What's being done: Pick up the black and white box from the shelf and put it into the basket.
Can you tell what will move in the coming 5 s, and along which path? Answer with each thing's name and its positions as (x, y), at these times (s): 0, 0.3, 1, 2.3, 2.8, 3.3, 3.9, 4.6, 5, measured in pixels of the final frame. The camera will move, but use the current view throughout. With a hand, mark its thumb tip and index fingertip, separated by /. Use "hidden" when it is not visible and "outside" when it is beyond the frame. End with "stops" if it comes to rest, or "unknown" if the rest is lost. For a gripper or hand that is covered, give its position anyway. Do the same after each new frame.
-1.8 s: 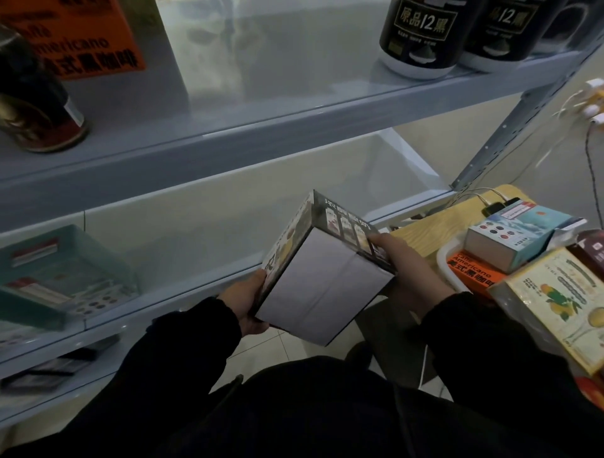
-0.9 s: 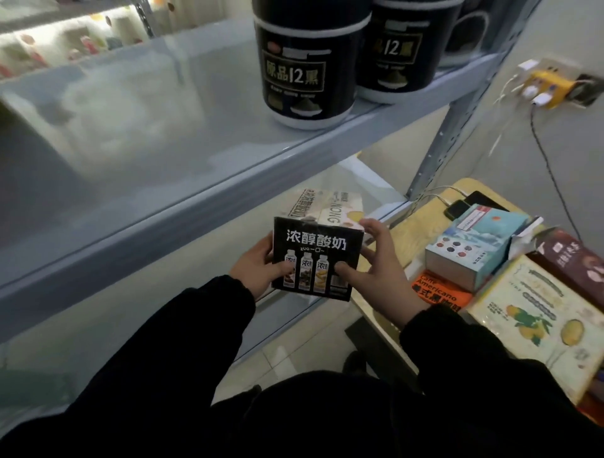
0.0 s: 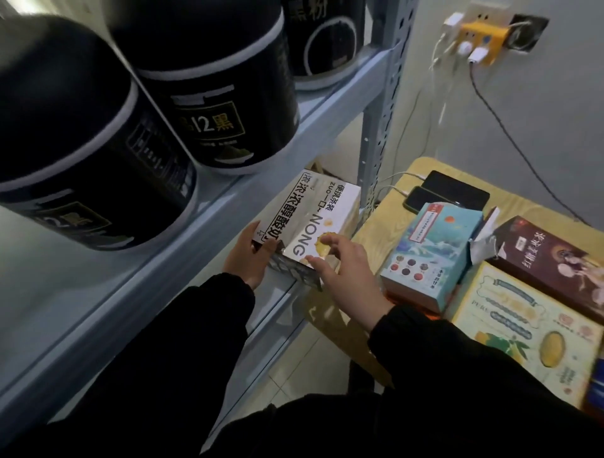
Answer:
black and white yogurt box: (308, 223) (316, 210) (306, 206) (306, 206) (306, 206) (306, 206) (306, 206) (306, 206) hidden
white plastic basket of groceries: (505, 326) (505, 326) (505, 326) (505, 326) (501, 333) (503, 361) outside outside outside
white and blue canister: (598, 385) (598, 385) (598, 385) (598, 385) outside outside (529, 413) outside outside
left hand: (272, 241)/(261, 228) (282, 220)/(270, 209) (343, 306)/(333, 256) (433, 256)/(393, 232) (429, 249)/(409, 270) (424, 288)/(395, 294) outside outside outside
right hand: (311, 256)/(318, 238) (320, 237)/(328, 221) (370, 323)/(387, 278) outside outside outside (590, 446)/(535, 385) outside outside

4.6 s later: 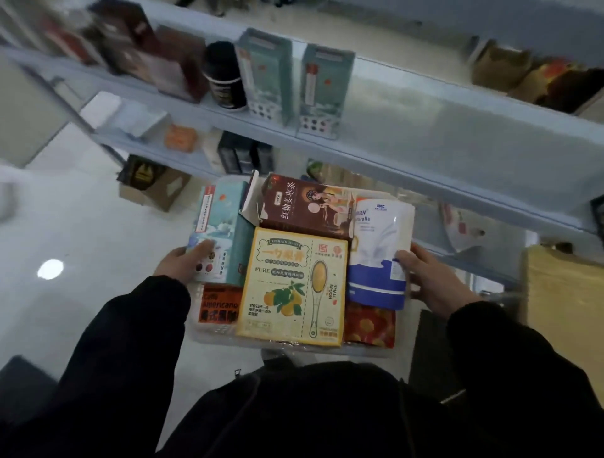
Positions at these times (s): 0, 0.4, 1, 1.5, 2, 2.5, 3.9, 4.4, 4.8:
white plastic basket of groceries: (297, 276) (212, 282) (178, 283) (197, 296) (204, 300) (202, 300) (222, 271) (219, 249) (219, 248)
white and blue canister: (379, 253) (263, 229) (195, 224) (204, 257) (210, 266) (207, 267) (241, 294) (225, 281) (223, 275)
orange coffee box: hidden (219, 205) (155, 203) (172, 250) (183, 261) (182, 263) (240, 275) (234, 264) (231, 260)
left hand: (212, 243)/(214, 253) (103, 295)/(120, 308) (107, 337)/(117, 346) (161, 334)/(167, 339) (177, 336)/(181, 335) (212, 326)/(222, 318) (204, 317)/(209, 310) (207, 288)/(221, 278) (205, 278)/(219, 281)
right hand: (390, 252)/(393, 240) (264, 222)/(272, 211) (188, 215)/(194, 214) (198, 253)/(202, 248) (206, 266)/(206, 257) (171, 251)/(179, 257) (264, 277)/(264, 275) (247, 275)/(246, 281) (247, 270)/(254, 270)

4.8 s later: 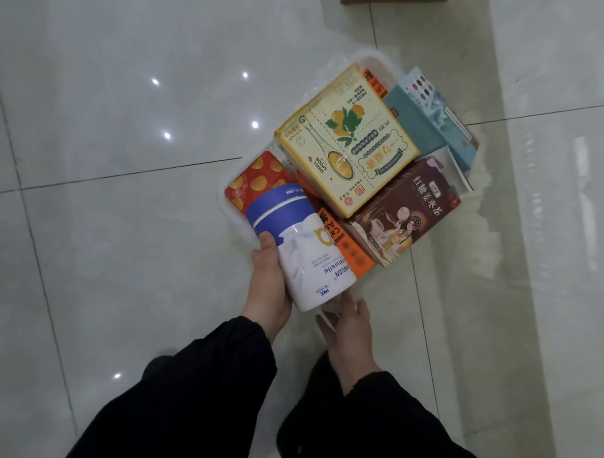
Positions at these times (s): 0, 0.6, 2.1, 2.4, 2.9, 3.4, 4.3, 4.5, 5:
white plastic basket of groceries: (344, 179) (388, 126) (445, 68) stops
white and blue canister: (300, 247) (346, 139) (390, 30) (417, 19) (411, 13) stops
orange coffee box: (347, 246) (376, 183) (424, 79) (389, 83) (389, 83) (383, 73) (384, 70) (387, 70) (374, 61)
left hand: (271, 223)/(282, 238) (341, 134)/(317, 132) (400, 38)/(374, 5) (414, 35)/(418, 21) (383, 68)/(372, 60) (371, 99)/(373, 89) (386, 96)/(391, 85) (376, 90)/(380, 73) (354, 68)/(360, 56)
right hand: (344, 288)/(346, 291) (346, 226)/(346, 214) (393, 110)/(418, 85) (391, 63)/(456, 39) (391, 57)/(455, 13) (389, 50)/(452, 18) (394, 35)/outside (393, 49)/(443, 2) (385, 67)/(433, 11)

